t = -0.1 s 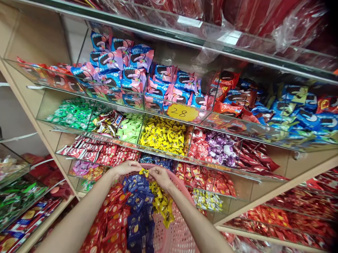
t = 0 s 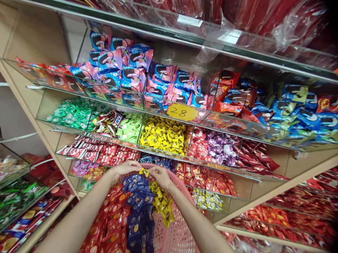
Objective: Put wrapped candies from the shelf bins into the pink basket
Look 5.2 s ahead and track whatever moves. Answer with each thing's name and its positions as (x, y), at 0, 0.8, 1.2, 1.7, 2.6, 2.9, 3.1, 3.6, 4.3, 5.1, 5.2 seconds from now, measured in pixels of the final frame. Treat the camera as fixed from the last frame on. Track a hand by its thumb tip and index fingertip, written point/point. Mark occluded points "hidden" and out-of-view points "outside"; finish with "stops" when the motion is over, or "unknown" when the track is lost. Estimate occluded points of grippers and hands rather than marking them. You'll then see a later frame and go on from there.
yellow wrapped candy: (144, 172) (144, 170) (146, 168) (146, 169) (165, 187) hidden hidden hidden hidden hidden hidden
yellow wrapped candy: hidden hidden hidden hidden hidden hidden hidden hidden hidden (172, 147) (155, 155)
right hand: (149, 170)/(149, 173) (147, 171)/(146, 176) (149, 170)/(148, 172) (148, 170)/(150, 173) (168, 198)/(169, 198) (167, 207)/(169, 205) (166, 211)/(168, 207) (165, 204)/(166, 204) (174, 144)/(175, 145) (174, 146)/(174, 148) (162, 156)/(162, 160)

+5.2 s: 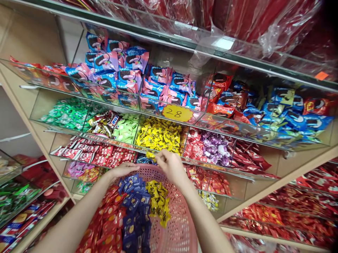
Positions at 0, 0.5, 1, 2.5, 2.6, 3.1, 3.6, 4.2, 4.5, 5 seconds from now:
yellow wrapped candy: (151, 155) (141, 176) (140, 177) (162, 190) (162, 190) hidden hidden hidden hidden hidden
yellow wrapped candy: hidden hidden hidden hidden hidden hidden hidden (164, 140) (166, 140) (144, 170)
right hand: (158, 156)/(157, 160) (144, 175)/(145, 178) (144, 175)/(146, 178) (162, 199)/(164, 196) (163, 201)/(165, 198) (165, 203)/(165, 200) (161, 155)/(163, 157) (164, 143)/(164, 144) (169, 140)/(167, 141) (152, 169)/(151, 173)

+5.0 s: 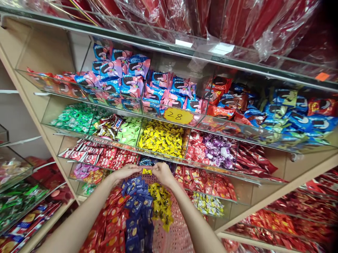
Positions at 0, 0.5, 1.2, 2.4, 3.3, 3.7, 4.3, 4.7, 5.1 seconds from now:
right hand: (154, 171)/(154, 175) (149, 174)/(152, 179) (146, 175)/(148, 179) (145, 175)/(149, 179) (171, 194)/(171, 194) unknown

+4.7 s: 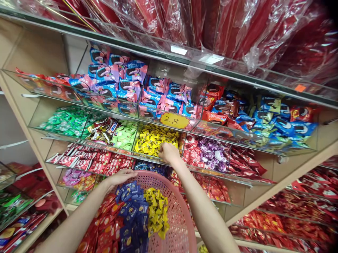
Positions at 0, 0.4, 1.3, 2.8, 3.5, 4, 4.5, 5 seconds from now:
pink plastic basket: (135, 220) (135, 221) (133, 221) (134, 214) (133, 217) (134, 214) (134, 212) (135, 211)
yellow wrapped candy: hidden (163, 148) (142, 178) (139, 177) (138, 178) (138, 177) (137, 177) (139, 178)
left hand: (138, 174)/(139, 177) (139, 174)/(138, 178) (133, 183)/(138, 179) (136, 181)/(133, 183) (135, 181)/(132, 184) (136, 180)/(131, 183) (135, 180)/(131, 182) (137, 176)/(135, 179)
right hand: (161, 153)/(161, 151) (166, 149)/(165, 149) (145, 177)/(147, 179) (141, 179)/(143, 183) (141, 178)/(143, 183) (146, 183)/(145, 177) (143, 181)/(142, 179) (143, 182)/(143, 185)

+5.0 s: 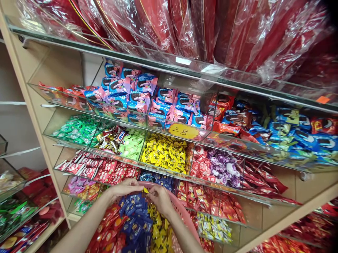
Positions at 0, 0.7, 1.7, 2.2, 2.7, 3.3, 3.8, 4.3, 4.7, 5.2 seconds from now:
pink plastic basket: (140, 228) (140, 232) (141, 234) (141, 235) (138, 238) (140, 235) (141, 229) (145, 230) (144, 231) (144, 234)
yellow wrapped candy: (146, 190) (142, 194) (143, 197) (142, 197) (142, 197) hidden hidden hidden hidden hidden
right hand: (149, 194)/(149, 198) (143, 199)/(144, 195) (143, 197)/(144, 200) (143, 197)/(145, 198) (144, 197)/(145, 198) (169, 207)/(168, 209) (170, 205)/(169, 203) (172, 156)/(175, 155) (173, 158)/(174, 158) (176, 158)/(175, 159)

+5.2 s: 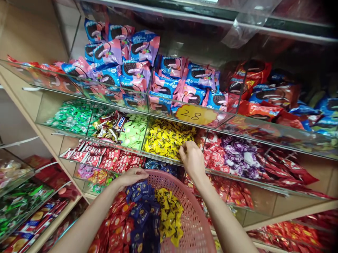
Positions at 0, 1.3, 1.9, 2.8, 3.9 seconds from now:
pink plastic basket: (150, 221) (144, 232) (147, 227) (147, 225) (145, 235)
yellow wrapped candy: (182, 148) (162, 195) hidden hidden hidden
yellow wrapped candy: hidden hidden hidden (169, 135) (170, 197)
right hand: (183, 147)/(182, 148) (172, 206)/(166, 210) (170, 176)/(170, 178) (168, 133)/(167, 137) (172, 197)/(173, 199)

